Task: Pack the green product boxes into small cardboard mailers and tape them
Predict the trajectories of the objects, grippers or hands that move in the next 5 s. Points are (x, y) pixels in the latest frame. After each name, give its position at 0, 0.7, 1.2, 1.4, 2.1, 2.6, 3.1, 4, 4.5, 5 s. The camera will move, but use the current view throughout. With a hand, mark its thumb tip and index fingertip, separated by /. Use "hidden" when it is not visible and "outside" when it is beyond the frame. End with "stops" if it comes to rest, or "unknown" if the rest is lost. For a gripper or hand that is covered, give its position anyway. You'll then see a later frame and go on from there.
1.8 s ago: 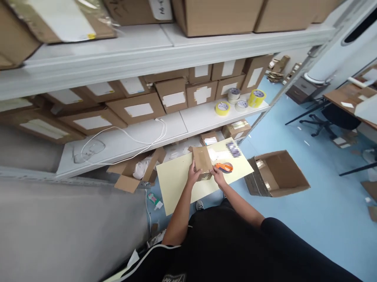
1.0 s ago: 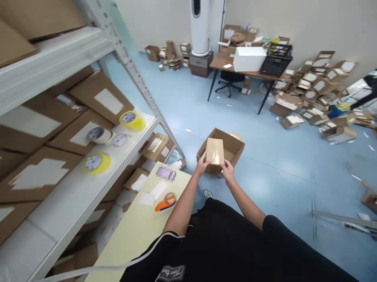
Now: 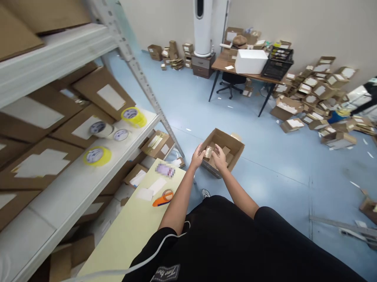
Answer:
orange and blue tape dispenser: (163, 198) (163, 198) (168, 198) (170, 197) (146, 214) (106, 258) (108, 253) (87, 198) (83, 191) (90, 183)
left hand: (205, 150)/(202, 143) (128, 211)/(125, 204) (147, 226)/(144, 222) (150, 231)/(148, 226) (111, 245)/(114, 234) outside outside outside outside outside
right hand: (212, 152)/(214, 144) (146, 197)/(146, 187) unknown

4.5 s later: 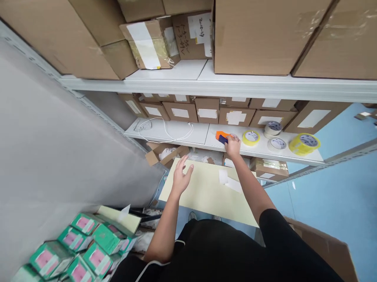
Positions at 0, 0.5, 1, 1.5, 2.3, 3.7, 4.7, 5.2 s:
green product box: (72, 239) (72, 239) (72, 239) (72, 239) (68, 251) (163, 186) (193, 176) (194, 174)
left hand: (191, 165)/(189, 156) (162, 188)/(160, 181) (66, 268)/(65, 258) outside (66, 261)/(61, 258) (160, 199)/(155, 186) (190, 184)/(192, 171) (191, 178)/(192, 167)
right hand: (225, 142)/(225, 138) (185, 172)/(185, 160) (108, 230)/(109, 216) (56, 270)/(59, 256) (62, 258)/(60, 255) (160, 198)/(163, 187) (191, 183)/(195, 179) (193, 182)/(197, 174)

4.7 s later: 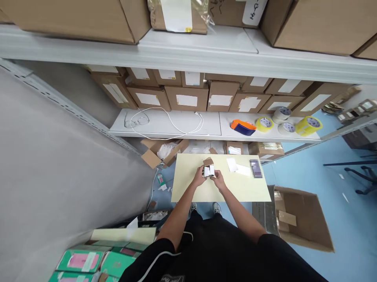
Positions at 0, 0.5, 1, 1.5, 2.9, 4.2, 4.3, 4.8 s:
white tumbler with metal rim: hidden hidden hidden (208, 169) (223, 159) (230, 156) (231, 156) (226, 155)
left hand: (209, 178)/(207, 165) (208, 172)/(205, 160) (204, 174)/(206, 160) (208, 175)/(207, 161) (206, 180)/(200, 159) (239, 155)/(217, 132) (240, 154)/(216, 132) (233, 156)/(225, 150)
right hand: (211, 177)/(212, 172) (210, 176)/(211, 167) (209, 170)/(213, 164) (215, 169)/(214, 164) (225, 155)/(231, 151) (232, 175)/(237, 146) (232, 174)/(240, 145) (223, 170)/(234, 146)

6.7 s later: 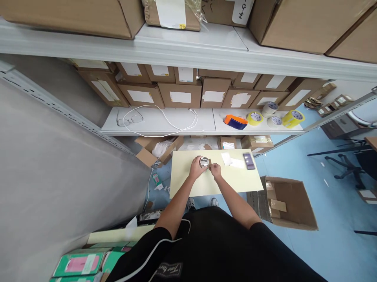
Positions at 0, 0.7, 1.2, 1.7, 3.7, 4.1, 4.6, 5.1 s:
green product box: (205, 164) (204, 165) (204, 166) (204, 166) (188, 158) (186, 155) (188, 159) (188, 159)
left hand: (206, 168)/(204, 157) (203, 166)/(202, 163) (203, 170)/(203, 162) (204, 169)/(204, 163) (186, 158)/(184, 153) (188, 157)/(183, 149) (207, 150)/(205, 141) (211, 157)/(206, 147)
right hand: (209, 162)/(210, 167) (205, 170)/(206, 167) (208, 170)/(209, 168) (208, 167)/(209, 169) (187, 159)/(188, 159) (208, 157)/(208, 155) (243, 132)/(241, 127) (236, 128)/(232, 125)

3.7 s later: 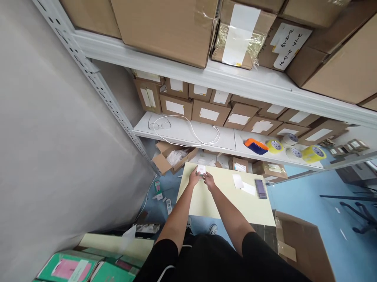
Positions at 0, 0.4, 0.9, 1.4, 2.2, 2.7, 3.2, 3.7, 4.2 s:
orange and blue tape dispenser: (256, 146) (256, 146) (256, 146) (253, 145) (251, 203) (259, 210) (259, 210) (259, 210) hidden
left hand: (201, 171)/(199, 165) (204, 170)/(201, 161) (228, 167)/(226, 158) (232, 175)/(229, 165) (231, 191)/(229, 183) (224, 205)/(221, 195) outside/(168, 265) outside outside
right hand: (202, 172)/(202, 172) (224, 175)/(224, 173) (265, 157)/(263, 152) (257, 151)/(254, 148) (259, 211)/(253, 205) (251, 209)/(249, 200) (205, 242)/(202, 223) outside outside

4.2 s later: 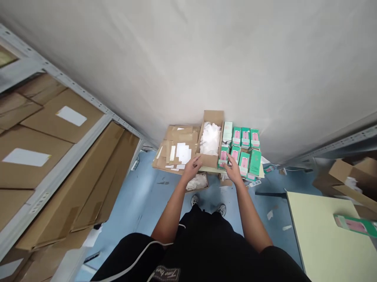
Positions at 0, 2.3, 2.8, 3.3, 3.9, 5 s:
flattened cardboard mailer with white labels: (181, 151) (177, 159) (178, 158) (187, 146) (196, 154) (321, 227)
right hand: (224, 163)/(226, 154) (181, 164)/(184, 163) unknown

